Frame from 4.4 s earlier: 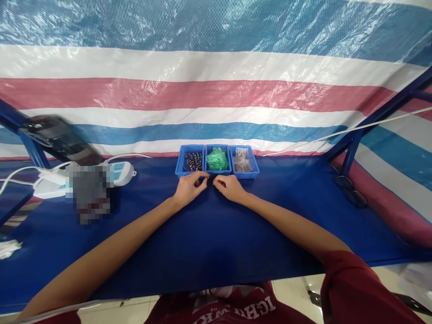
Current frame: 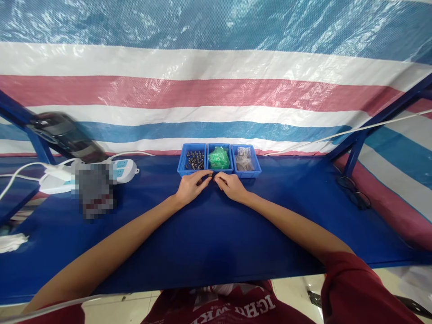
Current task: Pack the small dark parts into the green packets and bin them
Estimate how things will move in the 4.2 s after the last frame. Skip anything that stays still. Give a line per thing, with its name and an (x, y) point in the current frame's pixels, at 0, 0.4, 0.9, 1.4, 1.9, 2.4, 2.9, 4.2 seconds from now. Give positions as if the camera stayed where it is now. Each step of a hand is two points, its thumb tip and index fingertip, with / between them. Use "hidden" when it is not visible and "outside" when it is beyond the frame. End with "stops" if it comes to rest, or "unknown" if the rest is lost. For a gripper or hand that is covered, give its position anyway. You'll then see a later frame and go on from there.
left hand: (210, 179)/(212, 172) (210, 182)/(213, 177) (204, 176)/(205, 178) (209, 153)/(208, 158) (199, 151)/(194, 157) (211, 183)/(206, 190) (212, 183)/(208, 188) (212, 184)/(209, 188)

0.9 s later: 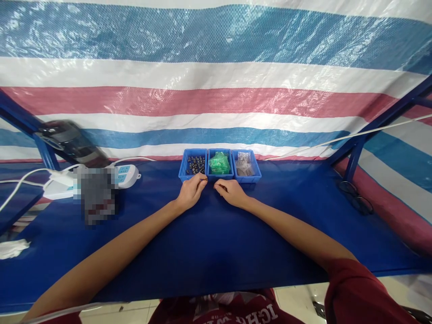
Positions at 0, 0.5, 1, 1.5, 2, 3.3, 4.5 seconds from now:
bunch of clear packets: (245, 165) (245, 165) (245, 165) (245, 165) (245, 165) hidden (218, 201)
left hand: (205, 181)/(207, 183) (211, 158)/(209, 163) (201, 157)/(195, 162) (212, 188)/(207, 195) (213, 189)/(209, 193) (214, 189)/(210, 193) (208, 190)/(210, 184)

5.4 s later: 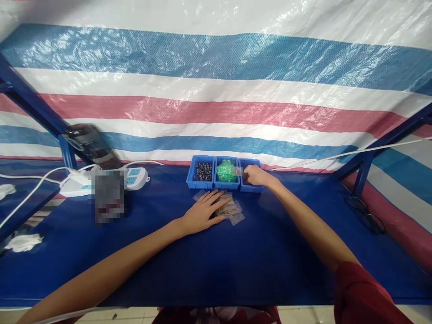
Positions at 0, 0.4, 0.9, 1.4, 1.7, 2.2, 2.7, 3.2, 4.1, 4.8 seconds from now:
bunch of green packets: (227, 171) (227, 171) (227, 171) (224, 171) (224, 173) (223, 173) (220, 170) (212, 209) (216, 209) (217, 211)
left hand: (225, 219)/(231, 199) (219, 204)/(222, 189) (221, 209)/(228, 196) (225, 211)/(230, 200) (224, 211)/(230, 200) (224, 210)/(229, 199) (204, 193)/(204, 185) (228, 220)/(233, 200) (211, 224)/(214, 199) unknown
right hand: (250, 181)/(246, 181) (236, 177)/(235, 173) (234, 171)/(234, 173) (225, 180)/(218, 165) (228, 181)/(219, 167) (227, 183)/(220, 173) (220, 184)/(213, 170) (224, 177)/(222, 169) (231, 193)/(224, 185) (234, 219)/(230, 200)

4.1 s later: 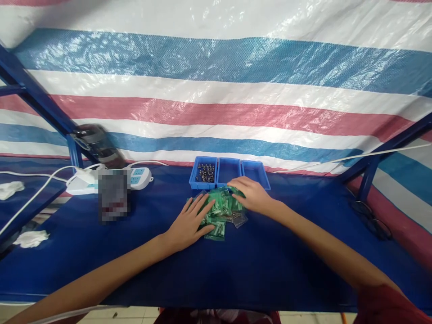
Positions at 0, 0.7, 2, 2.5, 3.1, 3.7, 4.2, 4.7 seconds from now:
blue plastic bin: (204, 173) (204, 173) (204, 173) (200, 167) (240, 175) (228, 181) (240, 169) (206, 165)
pile of small dark parts: (206, 172) (206, 172) (206, 172) (202, 167) (238, 178) (223, 199) (225, 201) (214, 221)
right hand: (233, 194)/(226, 185) (236, 220)/(232, 201) (242, 211)/(237, 195) (240, 196)/(235, 186) (244, 184)/(249, 167) (232, 200)/(239, 176) (245, 182)/(255, 157) (244, 171)/(241, 163)

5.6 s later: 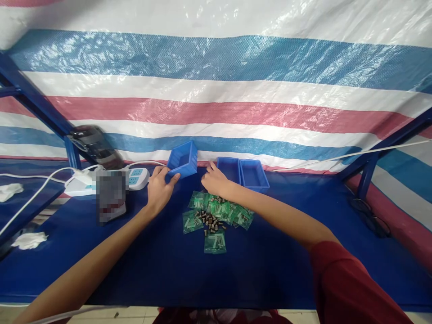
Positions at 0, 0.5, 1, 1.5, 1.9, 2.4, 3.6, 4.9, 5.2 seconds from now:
blue plastic bin: (184, 159) (186, 160) (202, 168) (200, 163) (208, 168) (206, 171) stops
left hand: (178, 173)/(174, 176) (181, 174)/(176, 176) (197, 180)/(194, 178) (196, 180)/(193, 179) (203, 183)/(199, 183) (204, 182)/(205, 181) (221, 186)/(227, 178) (214, 211)/(218, 196) (208, 231)/(210, 202)
right hand: (208, 185)/(208, 185) (208, 193)/(205, 194) (206, 210)/(203, 203) (219, 215)/(217, 211) (226, 210)/(223, 208) (244, 186)/(243, 176) (242, 184)/(240, 174) (236, 224)/(227, 208) (241, 222)/(237, 200)

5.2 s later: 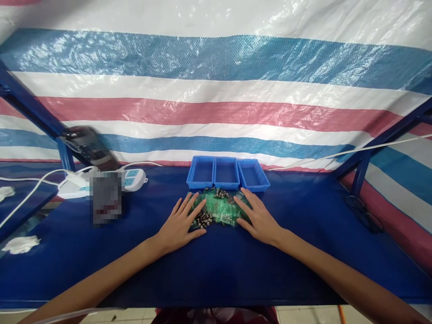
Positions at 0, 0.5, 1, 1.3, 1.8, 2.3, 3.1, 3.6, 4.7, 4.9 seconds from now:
pile of small dark parts: (204, 219) (210, 217) (210, 215) (211, 215) (213, 218) (214, 216) (209, 217) stops
left hand: (205, 231)/(207, 202) (216, 229)/(219, 200) (215, 225)/(218, 200) (214, 222)/(218, 201) (210, 216)/(216, 200) (221, 225)/(225, 200) (212, 199)/(216, 183) (210, 185)/(219, 183) (213, 208)/(216, 205) (214, 186)/(215, 183)
right hand: (238, 221)/(234, 200) (238, 216)/(234, 196) (232, 210)/(233, 188) (225, 225)/(226, 200) (237, 208)/(238, 190) (233, 217)/(237, 196) (237, 196)/(237, 181) (234, 193)/(231, 182) (229, 196)/(228, 200) (225, 193)/(222, 192)

